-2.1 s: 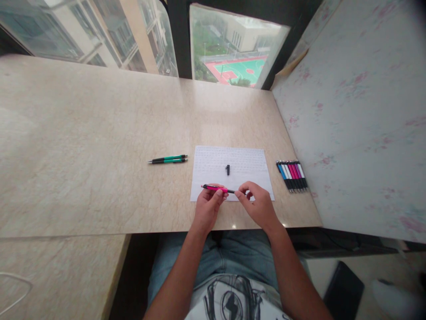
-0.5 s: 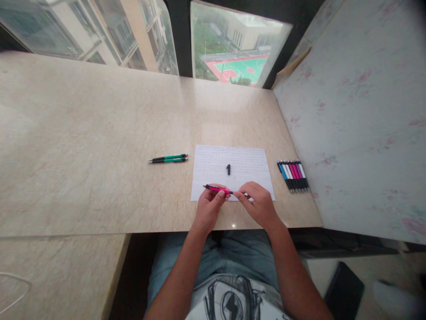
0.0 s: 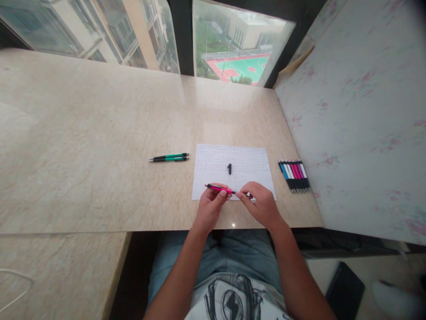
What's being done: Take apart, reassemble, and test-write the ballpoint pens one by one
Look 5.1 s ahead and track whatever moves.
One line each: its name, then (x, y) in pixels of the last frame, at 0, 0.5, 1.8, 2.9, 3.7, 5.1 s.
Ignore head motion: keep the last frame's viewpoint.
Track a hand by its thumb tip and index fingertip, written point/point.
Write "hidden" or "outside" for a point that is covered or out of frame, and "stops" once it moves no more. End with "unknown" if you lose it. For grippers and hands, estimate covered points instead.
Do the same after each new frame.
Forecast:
black pen grip sleeve: (230, 169) (230, 169) (256, 196) (233, 191) stops
silver pen tip cone: (228, 167) (228, 167) (228, 167) (228, 167) (246, 191) (244, 192)
left hand: (226, 192)/(226, 190) (222, 189)/(221, 187) (223, 190)/(220, 187) (221, 188)/(220, 186) (221, 187)/(219, 185) (225, 190)/(222, 187)
right hand: (239, 193)/(242, 200) (252, 175)/(248, 181) (261, 200)/(256, 196) (253, 181)/(240, 181) (249, 190)/(247, 188) (249, 189)/(243, 195)

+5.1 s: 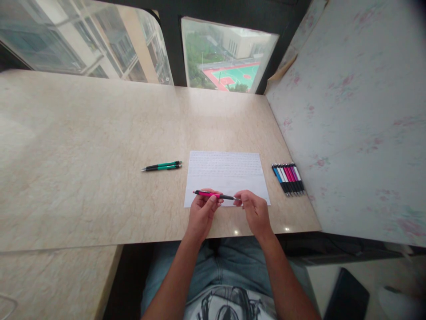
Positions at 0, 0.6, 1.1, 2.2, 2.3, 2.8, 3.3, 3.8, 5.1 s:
pink ballpoint pen: (213, 195) (213, 195) (214, 195) (258, 193) (262, 191) (266, 190) (267, 190) (266, 190) (270, 180)
black pen grip sleeve: (227, 197) (226, 197) (227, 199) (250, 204) (253, 199) (255, 198) (257, 197) (255, 196) (252, 182)
silver pen tip cone: (236, 198) (233, 198) hidden (247, 208) (250, 204) (251, 203) (253, 201) (252, 200) (251, 172)
left hand: (216, 197)/(214, 194) (216, 197)/(213, 193) (218, 197)/(215, 193) (228, 200)/(229, 200) (227, 200)/(229, 200) (226, 200)/(228, 200) (226, 200)/(228, 199) (226, 200)/(228, 199) (234, 209)/(240, 200)
right hand: (241, 195)/(235, 202) (235, 198)/(235, 202) (235, 197)/(237, 210) (254, 196)/(270, 176) (258, 194)/(276, 176) (261, 193)/(283, 178) (263, 192)/(283, 178) (262, 192)/(282, 177) (260, 172)/(253, 172)

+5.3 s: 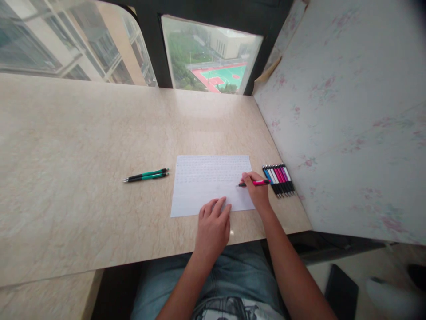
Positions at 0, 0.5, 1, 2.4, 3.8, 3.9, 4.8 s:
pink ballpoint pen: (254, 183) (257, 183) (253, 183) (253, 182) (263, 185) (261, 186) (252, 192)
black pen grip sleeve: (243, 185) hidden hidden hidden (253, 187) (251, 191) (244, 200)
silver pen tip cone: (238, 186) (238, 177) (236, 180) (237, 181) (248, 187) (247, 193) (239, 206)
right hand: (245, 174)/(242, 182) (242, 173)/(239, 179) (240, 174)/(241, 184) (240, 174)/(243, 185) (257, 185)/(262, 173) (257, 189)/(262, 175) (251, 195)/(265, 178)

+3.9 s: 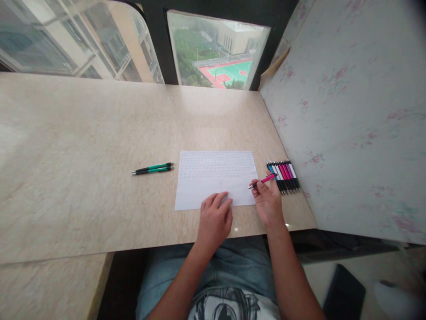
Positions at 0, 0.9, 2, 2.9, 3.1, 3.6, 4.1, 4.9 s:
pink ballpoint pen: (263, 181) (255, 188) (262, 181) (270, 177) stops
black pen grip sleeve: (254, 186) (246, 195) hidden hidden hidden hidden hidden hidden
silver pen tip cone: (249, 188) (242, 201) hidden hidden hidden hidden hidden hidden
right hand: (259, 184)/(265, 171) (253, 190)/(268, 174) (265, 188)/(263, 187) (274, 184)/(274, 186) stops

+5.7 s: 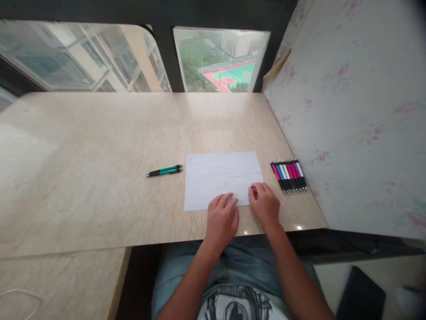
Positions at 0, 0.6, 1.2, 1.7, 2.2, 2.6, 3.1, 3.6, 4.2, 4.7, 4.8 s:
green ballpoint pen: (165, 173) (160, 174) (161, 176) (201, 189) (214, 201) (214, 206) (214, 203) (217, 202) stops
silver pen tip cone: hidden hidden hidden (215, 203) (232, 207) hidden hidden hidden hidden (237, 204) (237, 205)
left hand: (235, 211)/(240, 202) (160, 175)/(162, 169) (162, 178)/(164, 176) (201, 191)/(198, 182) (216, 204)/(213, 199) (229, 210)/(229, 207) (226, 208)/(227, 207) (225, 207)/(225, 205) (225, 205)/(224, 202) stops
right hand: (252, 190)/(251, 190) (251, 191)/(249, 191) (250, 191)/(248, 191) (256, 190)/(253, 188) (235, 208)/(233, 215) (236, 208)/(235, 219) (232, 213)/(231, 216) (237, 208)/(236, 220) (237, 206)/(235, 211) stops

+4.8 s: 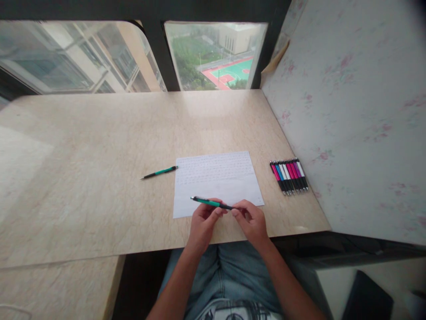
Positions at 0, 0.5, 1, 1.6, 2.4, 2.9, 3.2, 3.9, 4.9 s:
green ballpoint pen: (213, 204) (213, 215) (208, 203) (201, 201) stops
silver pen tip cone: (235, 209) (234, 211) (230, 208) (236, 201) (237, 177) (214, 173) (212, 177) stops
left hand: (221, 209)/(220, 204) (226, 215)/(226, 210) (221, 209)/(221, 205) (211, 207)/(209, 199) (212, 206)/(212, 199) stops
right hand: (235, 211)/(233, 214) (236, 208)/(236, 220) (233, 212)/(231, 212) (239, 204)/(237, 202) (241, 180)/(235, 179) (217, 174)/(211, 169) (226, 182)/(221, 177) (214, 174)/(211, 177) (219, 208)/(217, 205)

